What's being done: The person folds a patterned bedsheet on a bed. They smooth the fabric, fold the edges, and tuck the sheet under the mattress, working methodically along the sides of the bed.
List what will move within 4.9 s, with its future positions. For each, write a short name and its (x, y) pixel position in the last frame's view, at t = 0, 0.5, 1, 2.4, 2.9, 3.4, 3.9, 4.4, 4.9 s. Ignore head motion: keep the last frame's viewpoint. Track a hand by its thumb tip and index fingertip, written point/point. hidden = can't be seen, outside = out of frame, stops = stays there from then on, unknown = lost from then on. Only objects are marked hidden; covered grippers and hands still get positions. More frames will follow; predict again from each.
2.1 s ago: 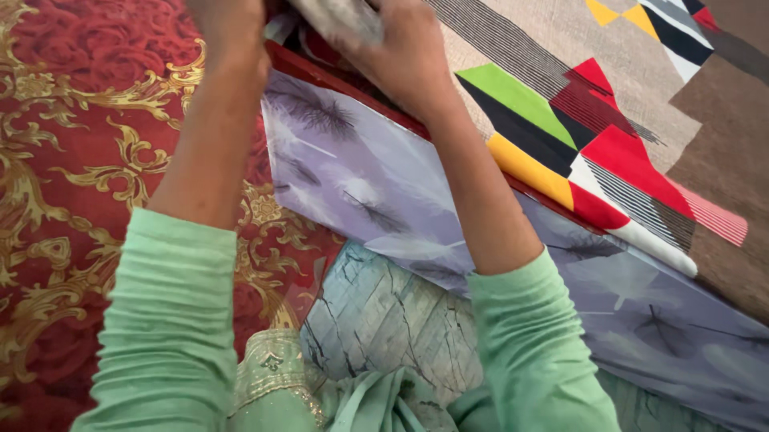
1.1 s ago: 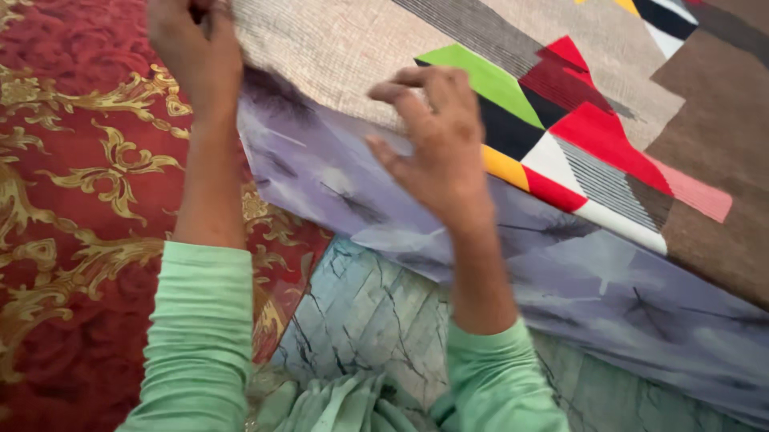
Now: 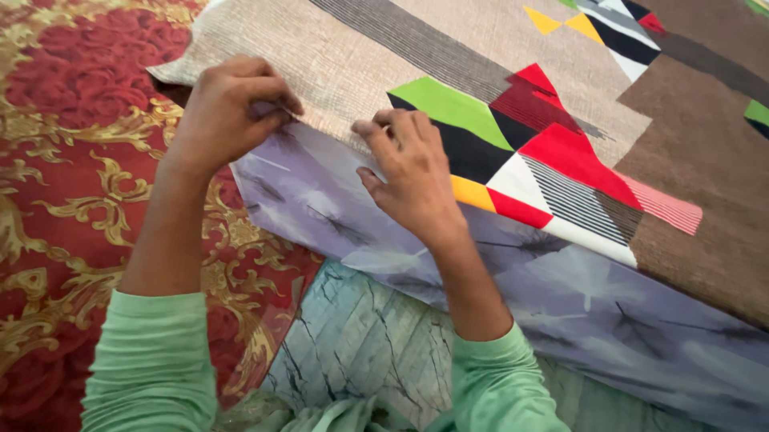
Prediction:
geometric patterned bedsheet: (529, 120) (552, 93) (545, 112) (625, 119) (627, 118) (633, 123) (610, 115) (520, 95) (476, 112)
left hand: (290, 118)/(292, 107) (282, 120)/(287, 84) (347, 154)/(343, 113) (480, 191)/(490, 178) (488, 194)/(526, 165) (487, 207)/(522, 153) (438, 199)/(458, 148) (288, 136)/(285, 57) (411, 203)/(439, 105)
right hand: (362, 171)/(360, 133) (353, 148)/(350, 146) (443, 194)/(449, 157) (530, 222)/(542, 201) (506, 234)/(536, 138) (495, 252)/(520, 166) (456, 223)/(477, 126) (363, 168)/(359, 105) (443, 220)/(460, 124)

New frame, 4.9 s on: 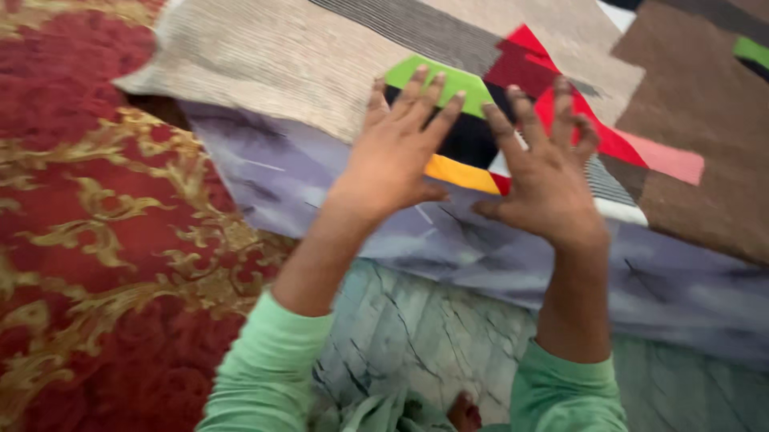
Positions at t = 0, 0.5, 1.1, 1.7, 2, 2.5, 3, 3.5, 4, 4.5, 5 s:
geometric patterned bedsheet: (505, 96) (551, 121) outside outside outside outside outside outside outside outside outside
left hand: (441, 198)/(466, 93) (587, 201)/(628, 149) outside outside outside outside outside outside outside outside outside
right hand: (474, 211)/(487, 110) (577, 224)/(599, 174) outside outside outside outside outside outside outside outside outside

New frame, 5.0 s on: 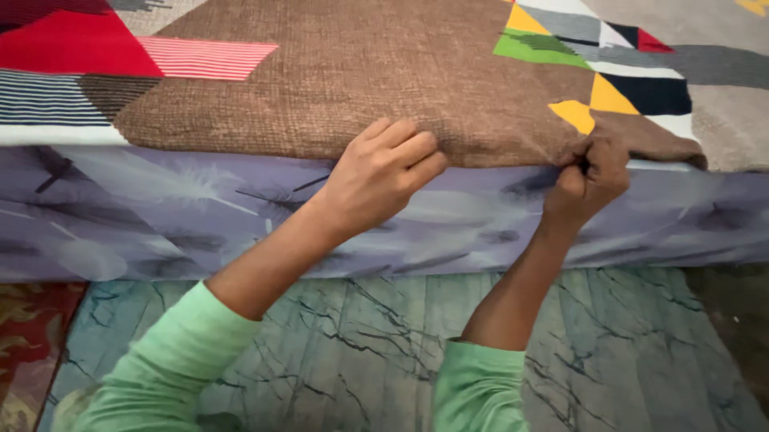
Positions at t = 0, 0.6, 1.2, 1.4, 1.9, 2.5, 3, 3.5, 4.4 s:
geometric patterned bedsheet: (384, 78) (421, 77) (344, 35) (374, 41) (636, 20) outside outside outside outside
left hand: (423, 173)/(431, 165) (551, 139)/(580, 104) (504, 81)/(523, 50) (513, 77)/(536, 53) (658, 112)/(680, 75) outside outside outside outside
right hand: (572, 164)/(570, 161) (571, 150)/(569, 148) (558, 66)/(556, 40) (592, 87)/(586, 71) (726, 100)/(721, 104) outside outside outside outside

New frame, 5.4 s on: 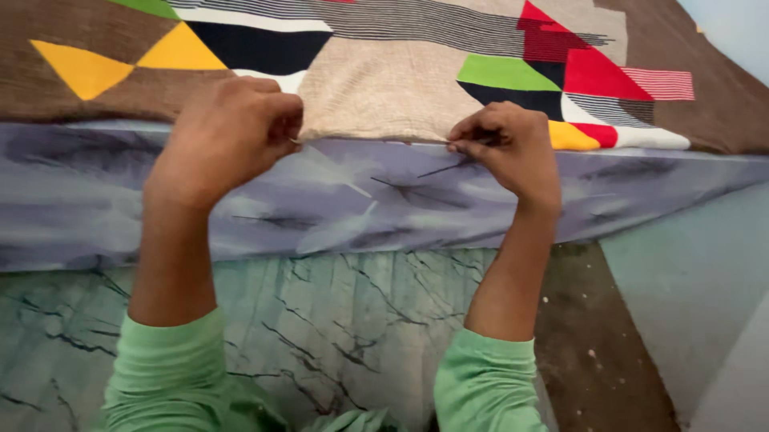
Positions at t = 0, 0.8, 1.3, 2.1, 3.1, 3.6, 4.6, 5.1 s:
geometric patterned bedsheet: (379, 66) (510, 65) (611, 59) (641, 65) (642, 74) stops
left hand: (300, 146)/(285, 128) (520, 159)/(520, 153) (592, 161)/(596, 152) (687, 149)/(685, 148) (700, 158)/(698, 156) (750, 152)/(754, 141) (755, 143)/(756, 139) outside
right hand: (458, 148)/(459, 133) (601, 169)/(610, 143) (669, 165)/(672, 152) (727, 152)/(735, 138) outside outside outside outside

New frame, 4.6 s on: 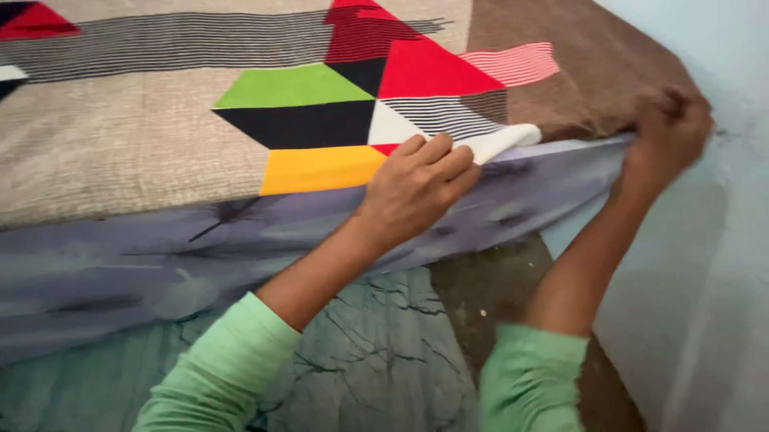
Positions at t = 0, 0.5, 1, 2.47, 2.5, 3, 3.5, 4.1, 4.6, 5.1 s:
geometric patterned bedsheet: (324, 90) (348, 89) (361, 101) (369, 95) (368, 91) (340, 92) (23, 210) outside outside outside
left hand: (461, 179)/(461, 174) (527, 163)/(530, 134) (572, 151)/(585, 138) (584, 120)/(578, 116) (582, 122)/(579, 116) (564, 162)/(560, 157) outside outside outside outside
right hand: (625, 106)/(644, 104) (626, 110)/(637, 111) (695, 111)/(699, 103) (655, 115)/(654, 117) (655, 116)/(654, 119) (653, 129)/(660, 133) unknown

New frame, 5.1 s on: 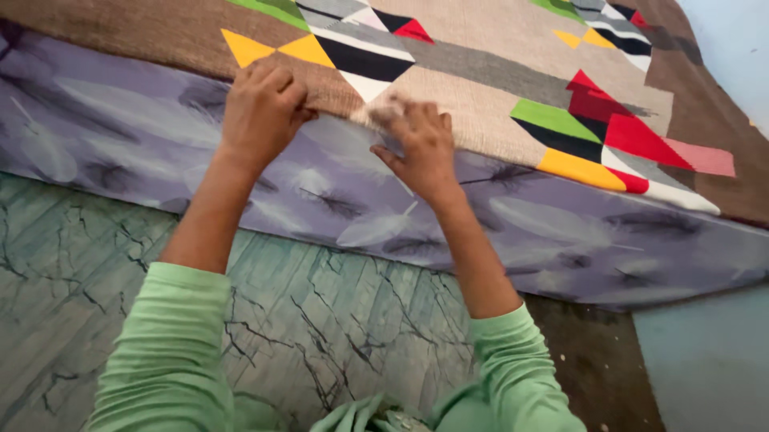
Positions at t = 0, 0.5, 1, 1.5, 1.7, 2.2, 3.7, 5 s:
geometric patterned bedsheet: (457, 72) (448, 62) (426, 26) (400, 28) (406, 28) (416, 40) (399, 66) (400, 67)
left hand: (315, 114)/(301, 99) (316, 114)/(319, 114) (310, 110)/(301, 74) (302, 108)/(293, 83) (303, 111)/(295, 49) (301, 110)/(298, 86) (291, 113)/(265, 77) (275, 120)/(272, 79)
right hand: (376, 148)/(379, 108) (378, 132)/(379, 117) (334, 127)/(344, 58) (325, 112)/(319, 89) (327, 116)/(321, 96) (311, 119)/(314, 68) (292, 121)/(296, 90) (289, 124)/(288, 92)

